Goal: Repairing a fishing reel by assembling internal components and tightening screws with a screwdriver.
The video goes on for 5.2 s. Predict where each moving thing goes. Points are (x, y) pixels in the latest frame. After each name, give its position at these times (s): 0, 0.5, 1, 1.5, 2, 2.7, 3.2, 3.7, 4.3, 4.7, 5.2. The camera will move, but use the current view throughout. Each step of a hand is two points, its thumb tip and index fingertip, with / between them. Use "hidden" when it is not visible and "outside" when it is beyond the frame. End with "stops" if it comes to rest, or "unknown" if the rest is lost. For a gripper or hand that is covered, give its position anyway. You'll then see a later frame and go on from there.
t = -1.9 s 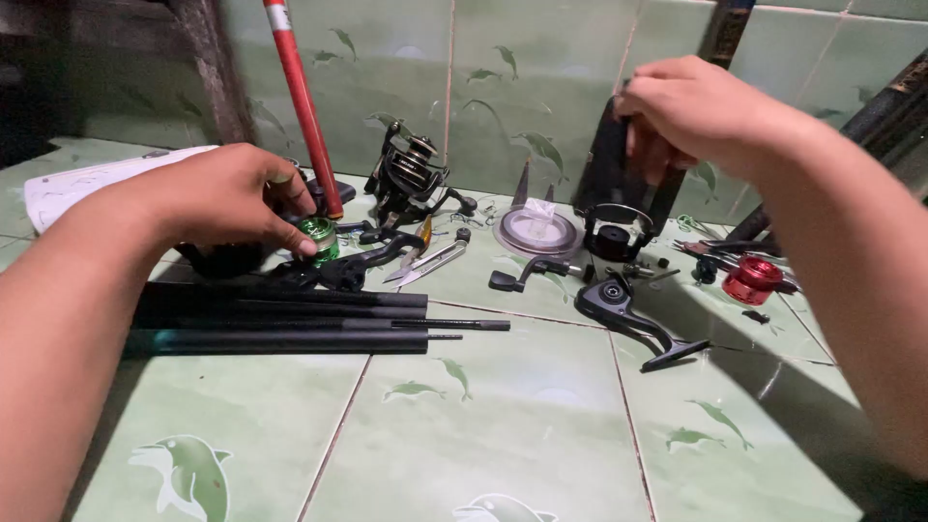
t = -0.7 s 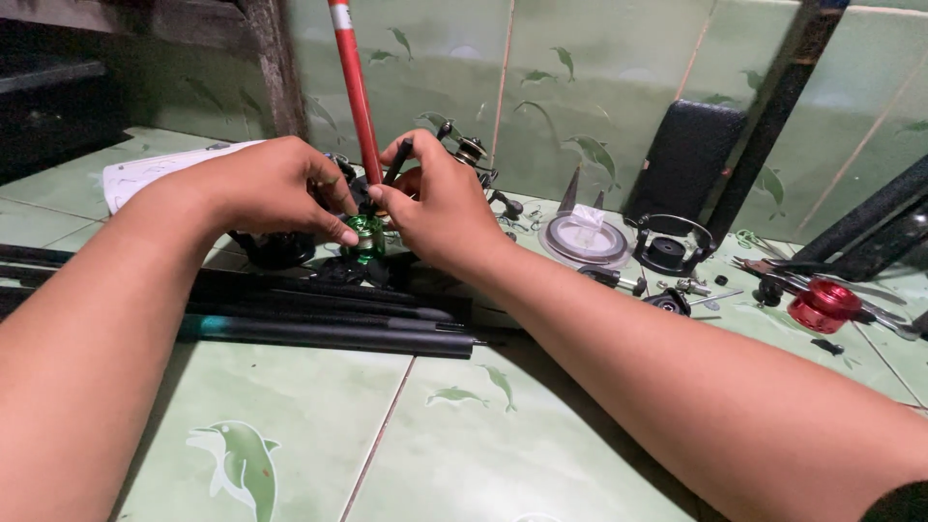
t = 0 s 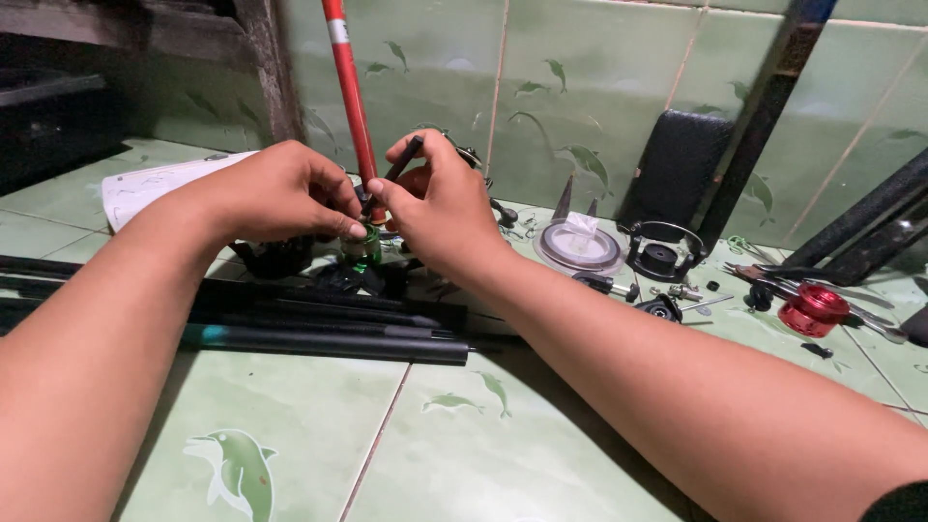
black screwdriver: (402, 160) (556, 102) (795, 212) (814, 214) (802, 219) (793, 217) (796, 221) (797, 224) (790, 232) (789, 227) (805, 219)
left hand: (350, 240)/(351, 227) (450, 173)/(446, 176) (665, 249)/(665, 239) (674, 255)/(693, 242) (688, 265)/(693, 238) (685, 268)/(692, 241) (690, 279)/(699, 251) (693, 282)/(698, 255) (686, 282)/(700, 259) (689, 284)/(705, 259) (737, 311)/(680, 277)
right hand: (381, 185)/(388, 160) (534, 111)/(557, 83) (764, 211)/(761, 213) (779, 211)/(793, 202) (760, 224)/(780, 206) (750, 225)/(775, 215) (748, 225)/(779, 226) (749, 227)/(778, 228) (746, 239)/(764, 220) (743, 234)/(763, 220) (765, 227)/(828, 180)

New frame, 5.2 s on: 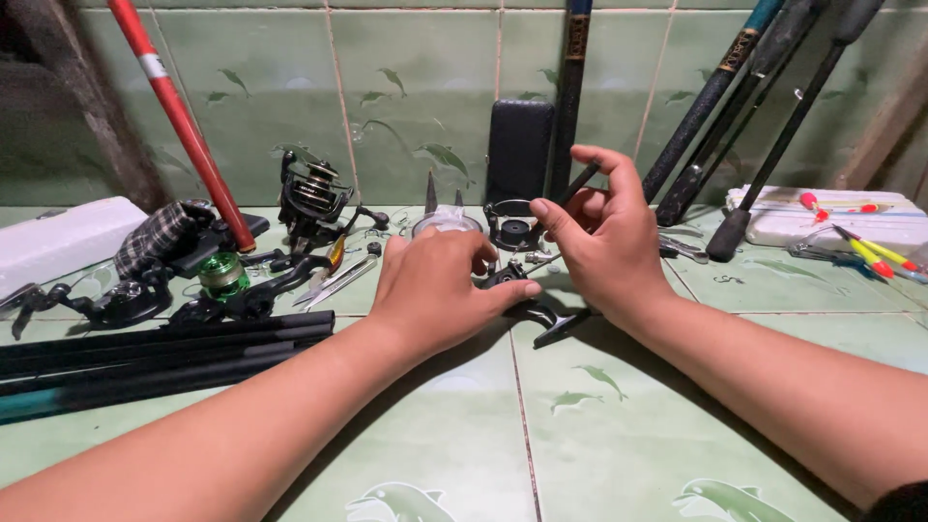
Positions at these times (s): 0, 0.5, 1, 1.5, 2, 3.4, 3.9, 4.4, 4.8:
black screwdriver: (568, 193) (548, 202) (529, 222) (525, 215) (518, 220) (516, 220) (513, 220) (530, 207) (643, 139)
left hand: (529, 283)/(491, 262) (535, 296)/(498, 290) (530, 296)/(496, 289) (528, 299)/(494, 290) (525, 301)/(497, 292) (522, 300)/(497, 290) (521, 300)/(496, 288) (525, 300)/(499, 284) (530, 283)/(497, 258)
right hand: (540, 205)/(579, 157) (530, 214)/(561, 137) (517, 228)/(533, 151) (522, 214)/(521, 150) (514, 216)/(512, 160) (507, 221)/(506, 162) (504, 224)/(502, 168) (520, 203)/(529, 138) (664, 119)/(683, 125)

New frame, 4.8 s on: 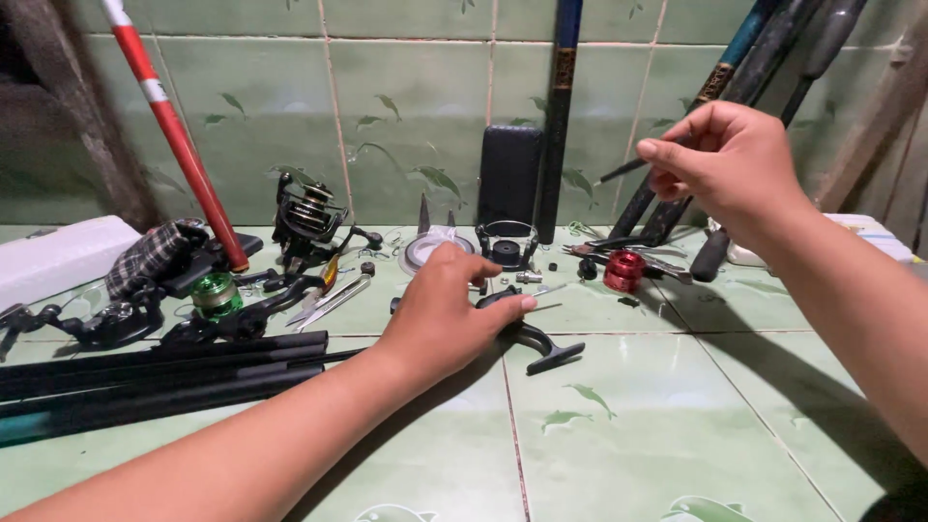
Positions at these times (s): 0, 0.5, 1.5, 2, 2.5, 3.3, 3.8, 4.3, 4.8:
black screwdriver: (631, 165) (685, 275) (704, 314) stops
left hand: (525, 303)/(493, 279) (460, 299)/(507, 273) stops
right hand: (650, 148)/(668, 153) (709, 288)/(725, 285) (738, 310)/(734, 316) (727, 295)/(728, 305) (732, 280)/(729, 297) (735, 305)/(747, 317) (755, 283)/(782, 300) (656, 314)/(646, 310) (655, 310)/(645, 307)

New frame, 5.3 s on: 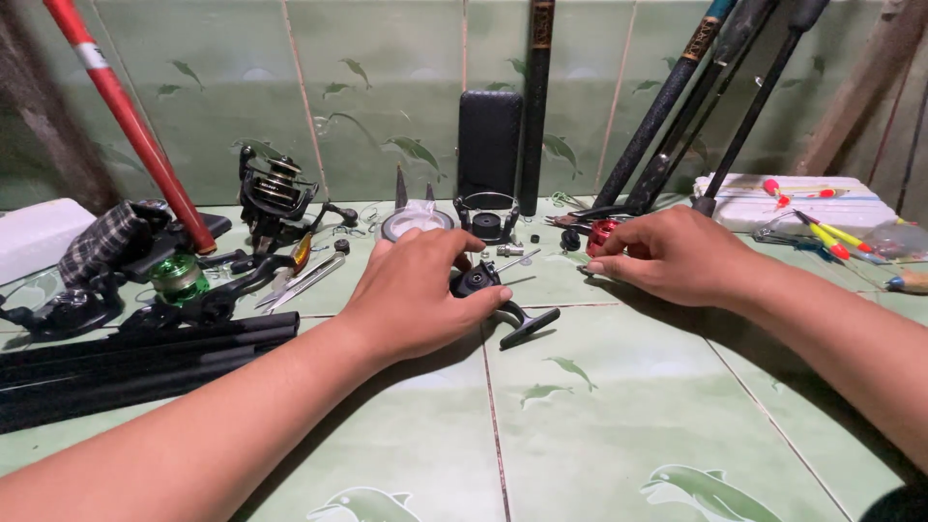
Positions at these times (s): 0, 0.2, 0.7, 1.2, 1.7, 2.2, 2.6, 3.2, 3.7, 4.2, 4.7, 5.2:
black reel body with foot: (483, 290) (483, 287) (495, 262) (483, 254) (438, 218) (419, 206) (422, 210) (442, 222) (440, 223) (438, 222) (437, 227) (434, 229)
small metal pinion gear: (509, 251) (509, 251) (509, 251) (509, 251) (509, 251) (500, 247) (541, 188) (516, 203) (536, 189) (522, 195) (521, 232) (521, 233)
left hand: (496, 290)/(478, 249) (498, 290)/(480, 250) (524, 294)/(505, 210) (508, 284)/(493, 214) (454, 242)/(430, 201) (444, 224)/(406, 188) (445, 229)/(410, 191) (454, 245)/(433, 201) stops
right hand: (601, 267)/(604, 269) (597, 275)/(600, 279) (557, 326)/(550, 325) (572, 297)/(572, 291) (564, 241)/(554, 237) (519, 254)/(521, 251) (557, 194)/(555, 193) (525, 218)/(529, 208) (549, 193)/(539, 176) (525, 204)/(532, 195) (538, 241)/(525, 232) (539, 245)/(530, 237)

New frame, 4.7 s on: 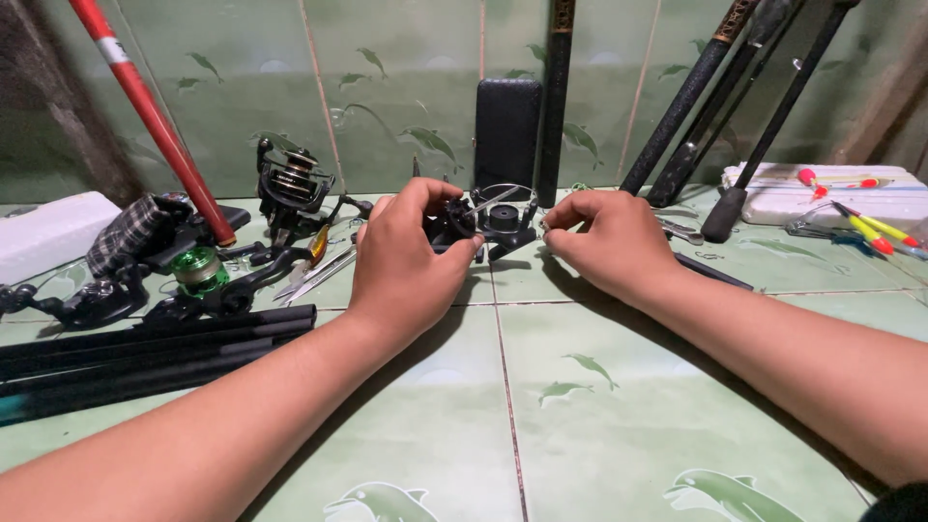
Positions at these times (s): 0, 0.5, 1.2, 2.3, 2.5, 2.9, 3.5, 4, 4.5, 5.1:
black reel body with foot: (457, 222) (454, 224) (451, 214) (473, 225) stops
small metal pinion gear: (542, 228) (543, 228) (539, 188) (518, 214) stops
left hand: (474, 246)/(457, 199) (472, 247)/(456, 202) (475, 235)/(460, 189) (480, 243)/(495, 189) (480, 244)/(497, 190) (485, 246)/(498, 192) (494, 247)/(496, 190) (499, 247)/(499, 192) (495, 251)/(498, 192) (500, 241)/(493, 196)
right hand: (560, 237)/(547, 227) (562, 241)/(552, 233) (556, 180)/(537, 167) (525, 222)/(526, 203) (529, 218)/(525, 214) (531, 215)/(527, 217) (531, 214)/(522, 218) (532, 212)/(525, 222) (530, 216)/(518, 216) (530, 222)/(532, 225)

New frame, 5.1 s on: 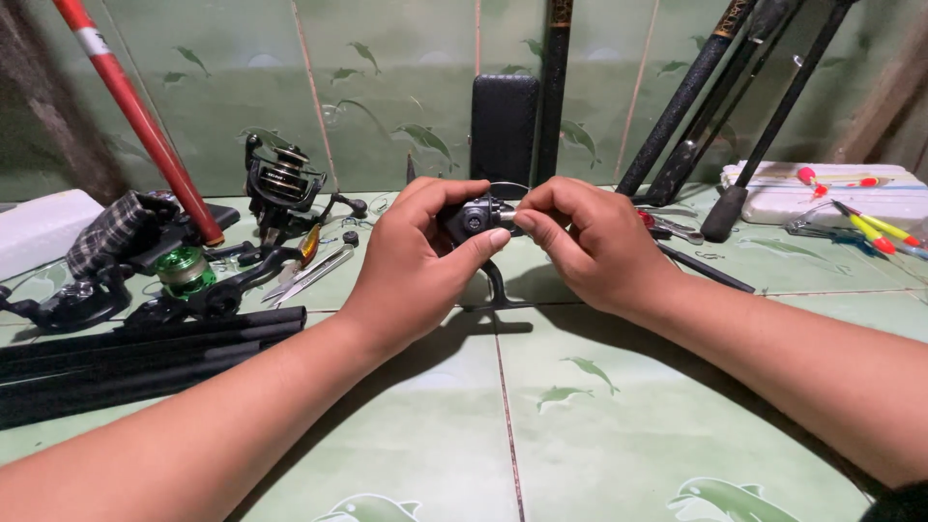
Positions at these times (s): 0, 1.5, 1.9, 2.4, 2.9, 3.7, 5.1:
small metal pinion gear: (508, 215) (509, 224) (512, 218) (515, 224) (511, 222) (527, 215) (531, 214)
right hand: (525, 221)/(527, 224) (521, 219)/(523, 232) (517, 228)/(519, 223) (528, 218)/(521, 239) (526, 216)/(527, 251) (538, 204)/(540, 249) (541, 228)/(537, 225)

